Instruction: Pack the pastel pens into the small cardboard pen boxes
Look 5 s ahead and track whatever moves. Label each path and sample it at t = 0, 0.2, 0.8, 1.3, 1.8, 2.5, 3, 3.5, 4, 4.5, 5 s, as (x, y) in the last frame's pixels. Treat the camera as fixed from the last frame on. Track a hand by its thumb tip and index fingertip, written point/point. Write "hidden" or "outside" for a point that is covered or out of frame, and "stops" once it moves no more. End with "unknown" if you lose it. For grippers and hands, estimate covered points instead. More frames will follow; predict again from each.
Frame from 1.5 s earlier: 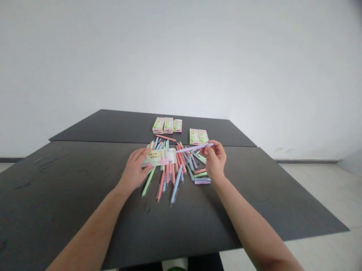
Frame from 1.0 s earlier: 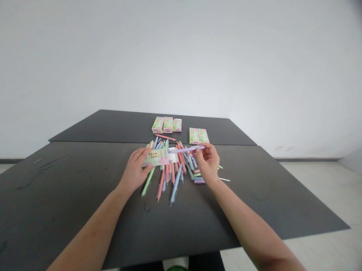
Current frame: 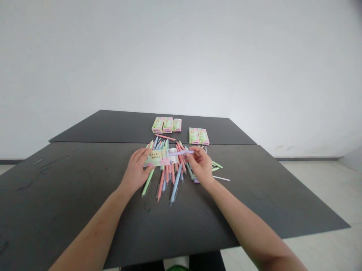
pink and green cardboard pen box: (158, 157) (158, 157) (160, 160) (162, 160) (163, 161) (163, 161) (161, 159) (163, 159) (162, 158) (164, 160) (165, 160)
left hand: (151, 164)/(153, 150) (151, 164)/(153, 150) (154, 166)/(157, 152) (155, 166)/(158, 152) (156, 166)/(159, 153) (156, 166)/(159, 153) (154, 165)/(155, 151) (156, 166)/(157, 152) (156, 165)/(157, 151) (158, 167)/(159, 152) (160, 167)/(161, 153)
right hand: (187, 155)/(189, 150) (187, 155)/(184, 151) (181, 160)/(180, 158) (181, 159)/(178, 157) (179, 161)/(177, 159) (179, 161)/(175, 160) (183, 164)/(178, 159) (179, 164)/(175, 163) (181, 165)/(180, 150) (181, 160)/(176, 156) (181, 159)/(175, 154)

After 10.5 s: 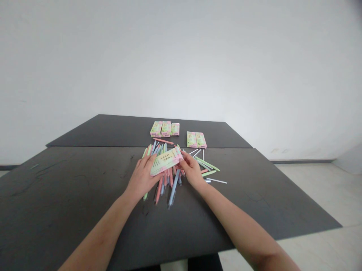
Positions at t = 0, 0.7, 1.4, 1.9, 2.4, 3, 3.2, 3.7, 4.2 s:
pink and green cardboard pen box: (166, 160) (172, 160) (179, 154) (210, 138) (215, 138) (209, 139) stops
left hand: (162, 171)/(158, 155) (169, 172)/(163, 157) (164, 170)/(165, 158) (163, 160)/(167, 156) (172, 156)/(176, 154) (172, 158)/(176, 159) stops
right hand: (180, 159)/(178, 151) (177, 157)/(179, 155) (182, 152)/(182, 151) (213, 136)/(210, 138) (217, 137)/(215, 138) (212, 137)/(212, 139) (212, 138)/(212, 141) (202, 144)/(204, 136) (202, 147)/(202, 140)

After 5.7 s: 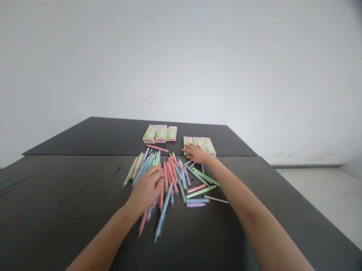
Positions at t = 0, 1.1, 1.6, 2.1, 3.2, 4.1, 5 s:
pink and green cardboard pen box: (171, 134) hidden (169, 134) (153, 159) (145, 169) (147, 172) (151, 177)
pastel blue pen: (164, 211) (164, 211) (164, 211) (164, 211) (166, 209) (165, 197) (194, 168)
left hand: (160, 177)/(165, 181) (150, 177)/(157, 179) (144, 172)/(151, 169) (153, 174)/(143, 156) (144, 183)/(137, 164) (143, 185)/(140, 162) (143, 188)/(147, 168)

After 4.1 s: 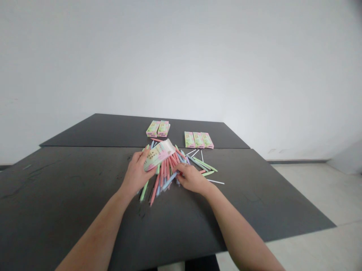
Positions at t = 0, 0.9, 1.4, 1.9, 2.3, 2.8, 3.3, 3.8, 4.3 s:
pink and green cardboard pen box: (157, 156) (160, 160) stops
pastel blue pen: (171, 179) (195, 153) (187, 157) (178, 161) (177, 162) (177, 161) (176, 162) hidden hidden
left hand: (154, 166)/(150, 148) (154, 169)/(157, 154) stops
right hand: (180, 176)/(174, 175) (191, 154)/(197, 150) (188, 157)/(191, 151) (188, 157)/(187, 155) (185, 158)/(183, 156) (185, 159)/(182, 156) (182, 161)/(179, 161) (180, 164)/(175, 162) (185, 160)/(181, 160)

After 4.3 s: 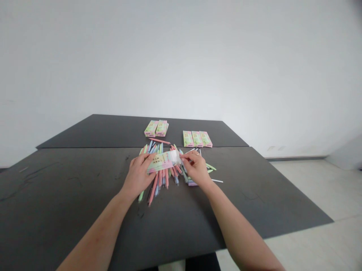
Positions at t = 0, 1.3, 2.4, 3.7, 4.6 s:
pastel blue pen: hidden (184, 161) (191, 147) (175, 159) (175, 161)
right hand: (184, 159)/(180, 159) (186, 164)/(186, 165) (207, 146)/(206, 147) (184, 159)/(180, 156) (179, 162)/(174, 159)

